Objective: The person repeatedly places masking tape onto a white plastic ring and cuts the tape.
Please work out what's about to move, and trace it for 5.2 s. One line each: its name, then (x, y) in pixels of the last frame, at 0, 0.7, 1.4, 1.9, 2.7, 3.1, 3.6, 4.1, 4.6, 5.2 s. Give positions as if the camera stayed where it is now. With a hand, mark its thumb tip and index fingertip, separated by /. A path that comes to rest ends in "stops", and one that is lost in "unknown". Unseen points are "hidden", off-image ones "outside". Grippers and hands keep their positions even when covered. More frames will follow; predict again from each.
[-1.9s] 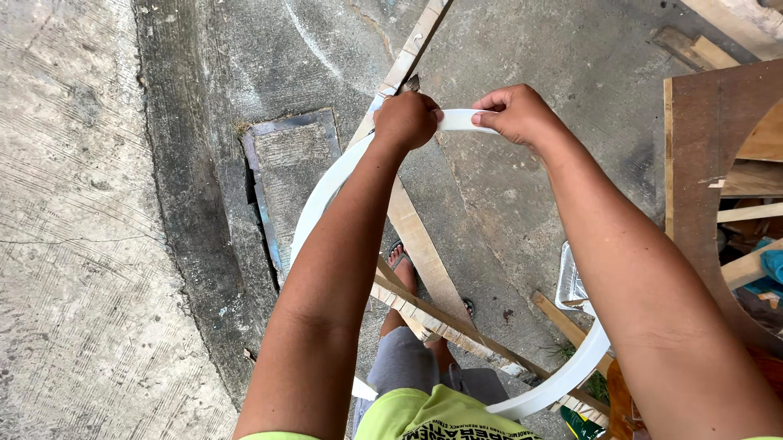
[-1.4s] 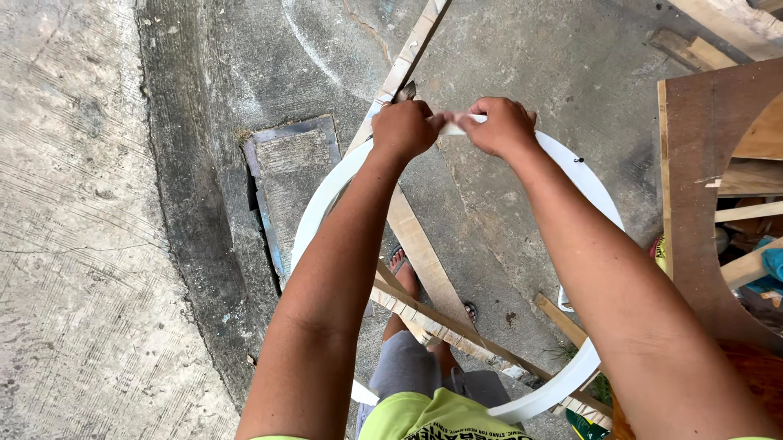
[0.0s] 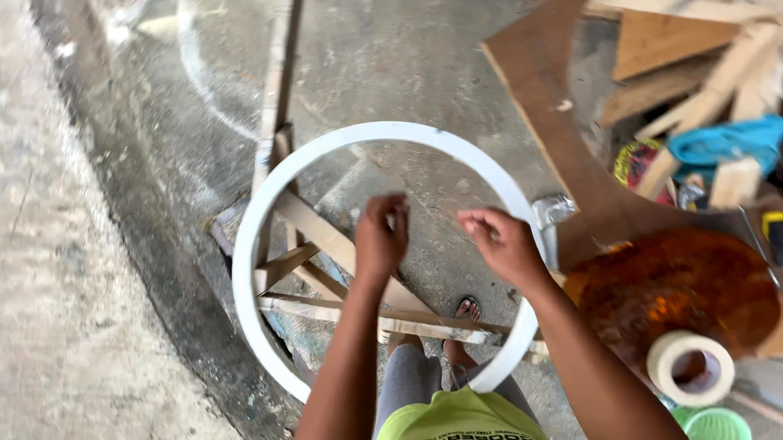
masking tape roll: (690, 368) (690, 368) (738, 385) (709, 378) (706, 380) (714, 387) (712, 386) (720, 378) (727, 375) (723, 395)
strip of masking tape: hidden hidden hidden outside (754, 435) (755, 433) (748, 431) (754, 416) (765, 427) (578, 311)
left hand: (402, 208)/(404, 199) (676, 418)/(700, 412) (750, 429)/(771, 414) (742, 438)/(751, 398) (735, 424)/(732, 418) (739, 430)/(743, 419) (734, 426)/(730, 420) (735, 412)/(744, 404) (719, 417)/(750, 384) (564, 317)/(562, 314)
right hand: (470, 225)/(459, 217) (771, 414)/(768, 399) (763, 427)/(779, 422) outside (758, 439)/outside (758, 439)/(772, 437) (752, 434)/(757, 432) (753, 428)/(758, 416) (761, 429)/(765, 414) (571, 314)/(570, 294)

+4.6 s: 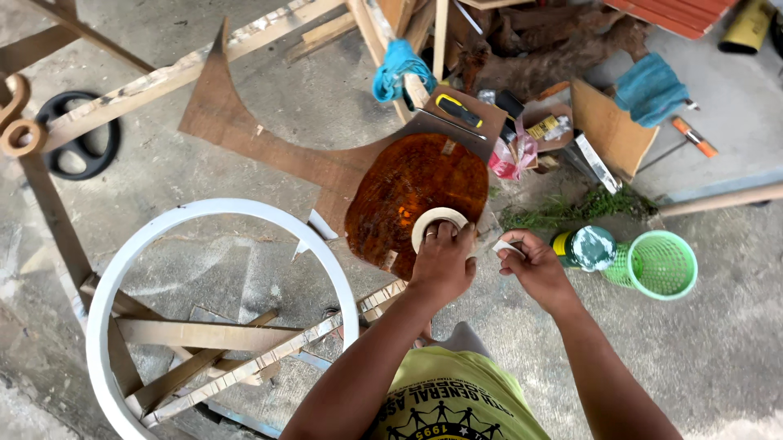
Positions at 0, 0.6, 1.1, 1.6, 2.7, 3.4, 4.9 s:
white plastic ring: (132, 246) (132, 246) (132, 246) (132, 246) (139, 250) (137, 250) (114, 259)
strip of masking tape: (505, 247) (309, 266) (125, 292) (106, 260) (129, 253) (132, 251) (122, 256)
left hand: (471, 263)/(470, 226) (294, 278)/(295, 276) (120, 305)/(127, 301) (92, 270)/(98, 272) (127, 262)/(129, 264) (130, 259)/(132, 261) (114, 262)/(116, 264)
right hand: (502, 251)/(502, 238) (313, 270)/(305, 256) (138, 284)/(134, 282) (113, 247)/(110, 247) (130, 244)/(131, 244) stops

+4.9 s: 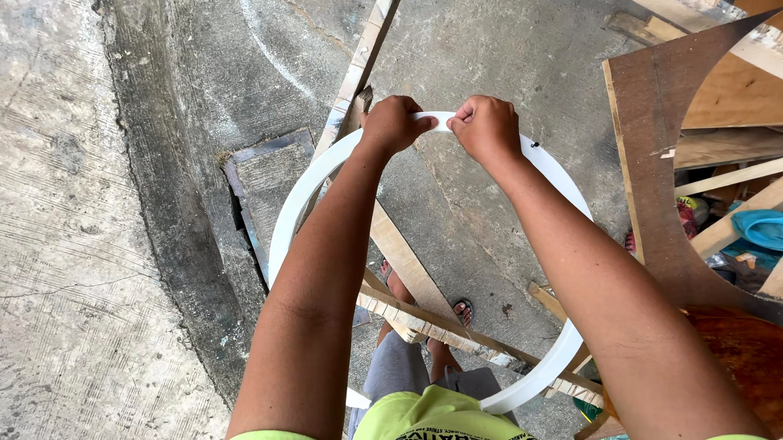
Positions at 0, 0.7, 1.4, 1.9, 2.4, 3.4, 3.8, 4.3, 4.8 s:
white plastic ring: (440, 121) (446, 121) (448, 122) (453, 123) (457, 119) (438, 106) stops
left hand: (435, 122)/(424, 117) (438, 114)/(422, 116) (441, 113)/(425, 117) (440, 118)/(424, 119) (454, 111)/(426, 116) outside outside outside outside
right hand: (457, 121)/(458, 119) (453, 116)/(461, 116) (457, 126)/(461, 119) (469, 114)/(462, 114) (539, 237)/(530, 231) outside outside outside outside

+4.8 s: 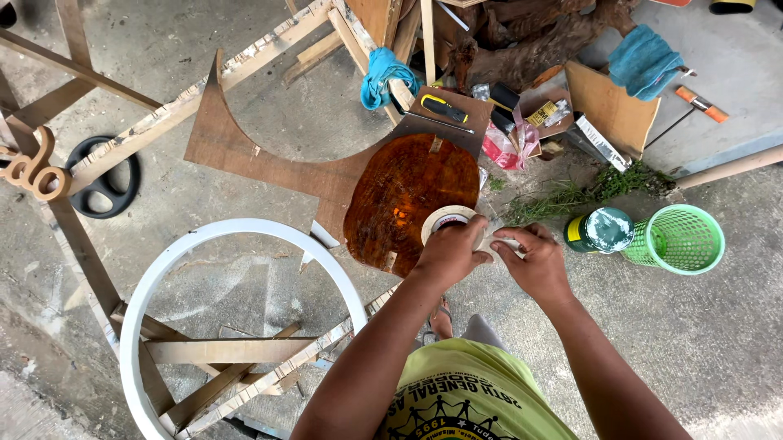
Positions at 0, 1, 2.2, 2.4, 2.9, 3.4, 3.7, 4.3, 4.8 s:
white plastic ring: (150, 273) (150, 273) (150, 273) (150, 273) (150, 273) (150, 273) (150, 273) (174, 263) (176, 262)
masking tape roll: (451, 231) (460, 235) (455, 236) (450, 236) (439, 242) (439, 242) hidden hidden hidden
strip of masking tape: (502, 243) (503, 240) (529, 236) (531, 238) (433, 239) (241, 291) (161, 293) (154, 267) (158, 265)
left hand: (488, 260)/(484, 228) (497, 247)/(499, 237) (490, 248)/(498, 237) (481, 250)/(489, 238) (425, 244)/(419, 239) (229, 304)/(231, 300) (153, 304)/(149, 300) (142, 272)/(146, 274) (149, 270)/(152, 272)
right hand: (498, 245)/(498, 233) (512, 247)/(506, 241) (532, 235)/(530, 231) (531, 241)/(529, 234) (439, 246)/(431, 220) (247, 289)/(241, 281) (164, 287)/(162, 280) (156, 259)/(161, 257) (160, 258)/(166, 256)

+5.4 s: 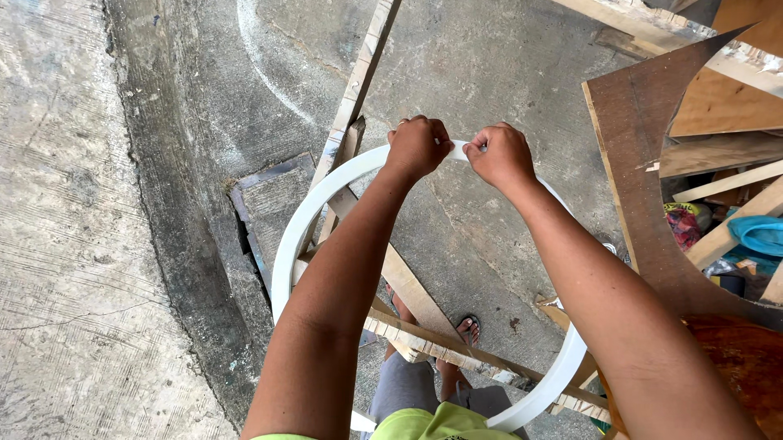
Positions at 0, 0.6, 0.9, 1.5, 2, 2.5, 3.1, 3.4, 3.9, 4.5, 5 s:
left hand: (446, 145)/(443, 145) (445, 145)/(443, 145) (443, 144)/(444, 145) (444, 145)/(444, 145) (446, 147)/(441, 141) (450, 144)/(448, 144) (447, 142)/(448, 142) (448, 144)/(448, 142) (445, 140)/(447, 142) (447, 138)/(445, 141) (460, 145)/(462, 131)
right hand: (470, 148)/(474, 150) (469, 150)/(472, 152) (469, 150)/(472, 153) (469, 149)/(473, 150) (470, 152)/(477, 152) (456, 156)/(466, 145) (453, 158)/(461, 148) (463, 160)/(463, 146) (469, 152)/(465, 143) (500, 141)/(477, 136) (586, 245)/(580, 235)

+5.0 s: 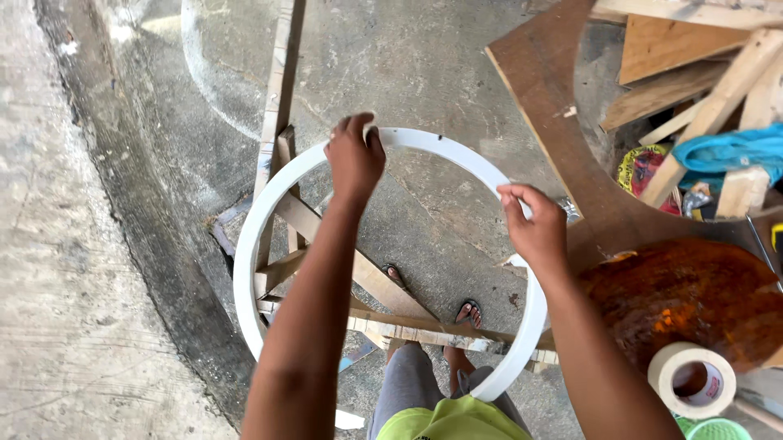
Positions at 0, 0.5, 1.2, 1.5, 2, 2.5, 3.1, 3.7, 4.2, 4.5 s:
masking tape roll: (691, 380) (691, 380) (697, 376) (729, 393) (705, 382) (694, 381) (707, 390) (705, 389) (691, 385) (687, 382)
strip of masking tape: hidden hidden hidden hidden outside (750, 419) outside (762, 437) outside (747, 433)
left hand: (372, 131)/(372, 118) (555, 363)/(568, 353) (690, 421)/(702, 408) (741, 439)/(746, 420) (756, 439)/(766, 410) (743, 430)/(738, 417) outside/(751, 430) outside/(756, 428) (735, 431)/(733, 430) (728, 427)/(728, 427)
right hand: (507, 198)/(499, 191) (626, 335)/(621, 324) (742, 430)/(766, 421) outside outside outside outside outside outside outside/(754, 434)

